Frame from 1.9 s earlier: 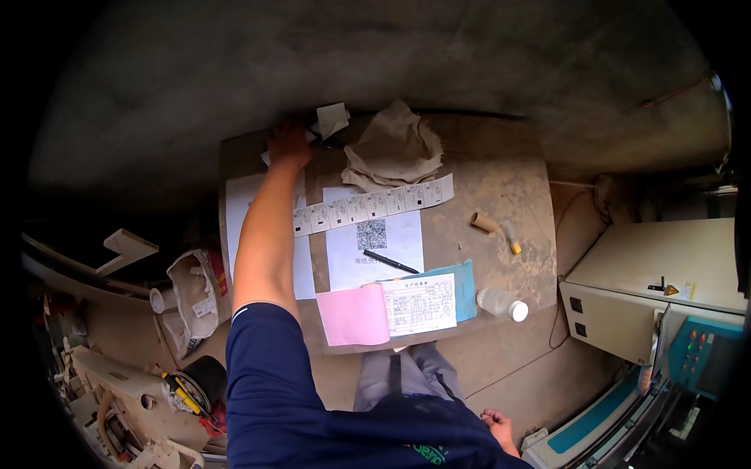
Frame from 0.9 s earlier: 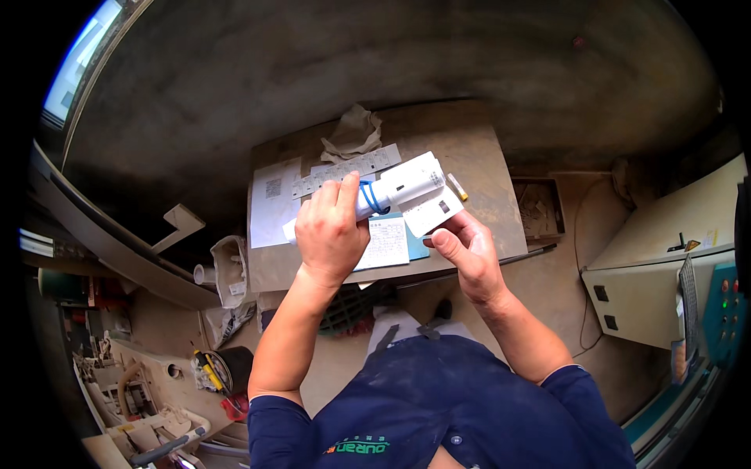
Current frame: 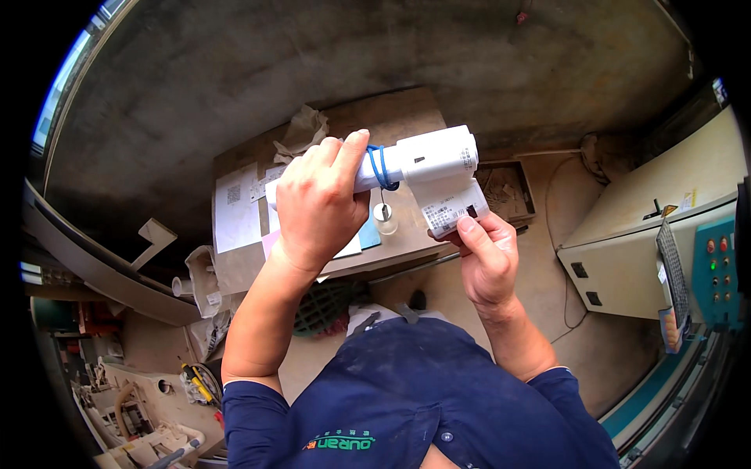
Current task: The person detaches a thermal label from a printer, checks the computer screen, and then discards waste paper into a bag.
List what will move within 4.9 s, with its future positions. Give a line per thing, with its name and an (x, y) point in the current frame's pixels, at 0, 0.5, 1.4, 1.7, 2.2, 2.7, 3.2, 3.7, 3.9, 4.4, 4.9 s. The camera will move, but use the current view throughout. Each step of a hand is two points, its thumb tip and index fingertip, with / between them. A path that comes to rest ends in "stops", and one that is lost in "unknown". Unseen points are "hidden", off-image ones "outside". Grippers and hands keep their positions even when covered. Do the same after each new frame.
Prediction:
rolled white paper with labels and blue cord: (383, 168) (392, 162) (403, 180) (407, 186) (406, 211) (406, 218) (413, 224) (422, 236) (423, 241) (382, 246) (282, 249)
left hand: (353, 173)/(360, 138) (364, 171)/(377, 131) (392, 207)/(403, 183) (407, 210)/(413, 180) (406, 214)/(412, 236) (406, 223)/(412, 252) (423, 243)/(422, 238) (430, 259)/(430, 245) (442, 274)/(433, 234) (387, 250)/(391, 252) (287, 262)/(281, 257)
right hand: (465, 221)/(446, 211) (481, 223)/(461, 215) (484, 225)/(469, 216) (483, 223)/(469, 213) (479, 232)/(466, 220) (477, 263)/(455, 236) (438, 231)/(450, 214) (461, 221)/(457, 222) (457, 231)/(456, 235) (437, 255)/(432, 243) (426, 284)/(424, 278)

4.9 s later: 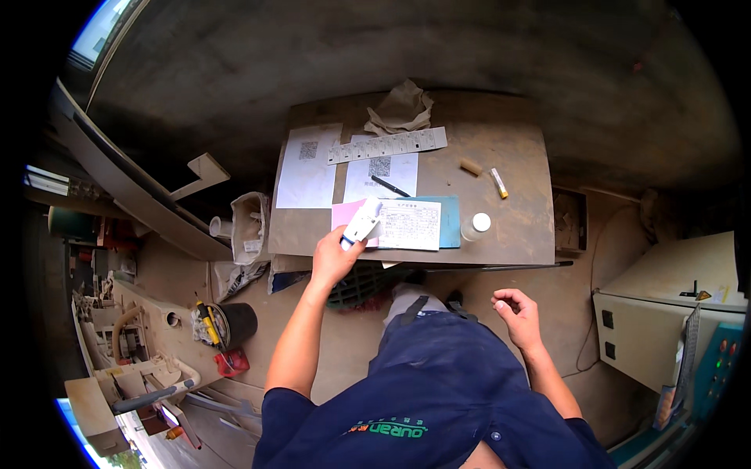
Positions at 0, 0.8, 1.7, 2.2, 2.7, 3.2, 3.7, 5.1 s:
rolled white paper with labels and blue cord: (359, 225) (333, 124) (327, 133) stops
form booklet with pink pages and blue cover: (401, 223) (401, 223) (388, 219) (393, 221) (388, 217) (389, 227) (385, 223) (391, 226)
left hand: (364, 242)/(355, 233) (337, 144)/(324, 122) (368, 218)/(366, 199) (387, 242)/(369, 213) (371, 229)/(380, 215) (360, 238)/(355, 227) (361, 253)/(357, 223) (371, 255)/(369, 233)
right hand: (498, 303)/(496, 296) (472, 314)/(476, 308) (451, 304)/(454, 297) (447, 300)/(449, 295) unknown

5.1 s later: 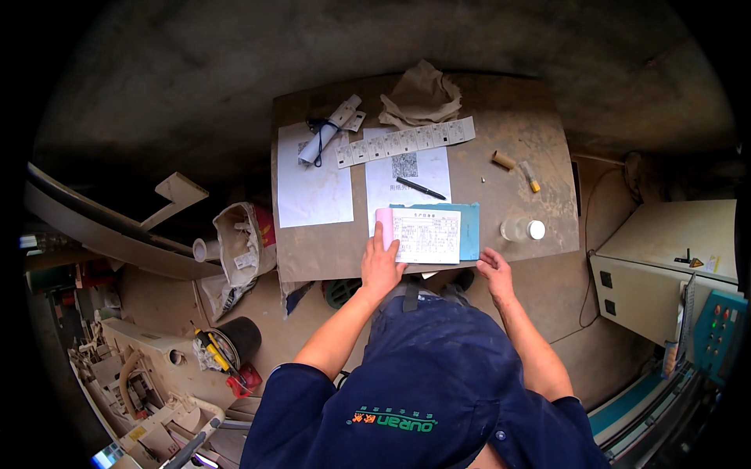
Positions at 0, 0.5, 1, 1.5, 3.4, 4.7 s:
left hand: (402, 264)/(397, 241) (408, 262)/(402, 240) (393, 293)/(385, 270) (391, 347)/(392, 352) (387, 347)/(383, 343) (568, 321)/(560, 323)
right hand: (479, 262)/(485, 250) (484, 272)/(489, 262) (502, 299)/(502, 294) (489, 322)/(488, 316) (459, 383)/(463, 376) (665, 370)/(670, 369)

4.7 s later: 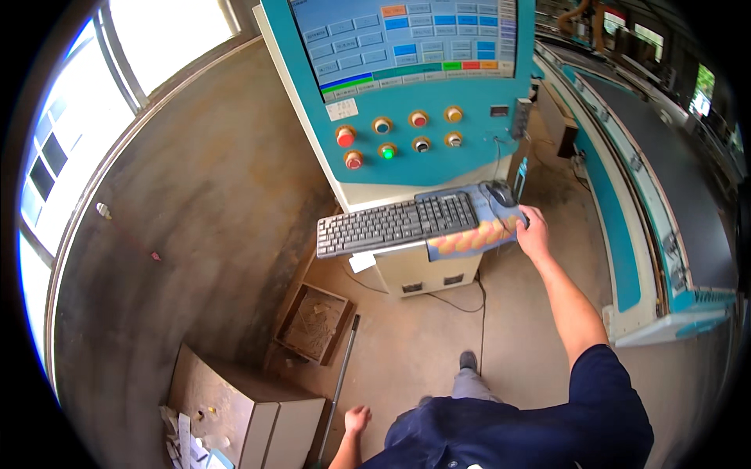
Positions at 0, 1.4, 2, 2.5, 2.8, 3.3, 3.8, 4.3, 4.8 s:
left hand: (367, 405)/(371, 410) (397, 416)/(398, 418) (399, 411)/(399, 411) (394, 410)/(397, 410) (396, 410)/(399, 410) (398, 385)/(400, 386) (403, 375)/(402, 377) (394, 406)/(394, 408) (398, 405)/(398, 406)
right hand: (519, 223)/(520, 209) (500, 204)/(498, 188) (503, 205)/(500, 189) (500, 204)/(498, 188) (497, 203)/(494, 187) (483, 204)/(481, 188) (491, 203)/(489, 185) stops

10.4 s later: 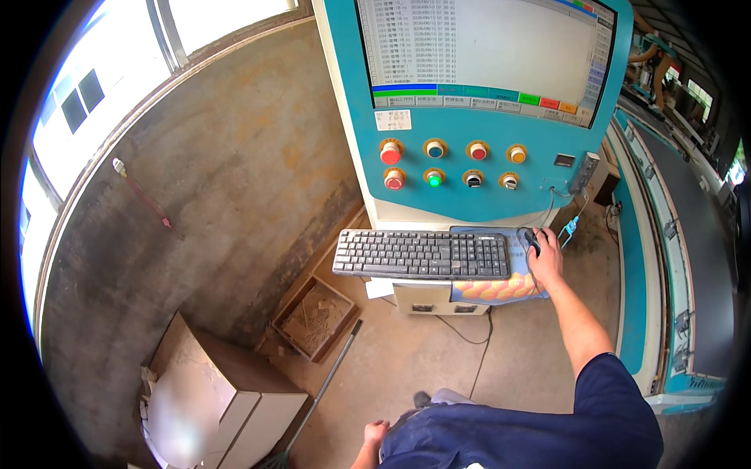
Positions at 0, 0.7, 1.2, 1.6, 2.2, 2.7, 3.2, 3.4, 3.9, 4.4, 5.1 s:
left hand: (388, 422)/(385, 422) (436, 427)/(435, 422) (442, 432)/(441, 425) (446, 431)/(444, 424) (443, 428)/(439, 418) (431, 423)/(431, 415) (393, 420)/(384, 416) (393, 420)/(384, 415) stops

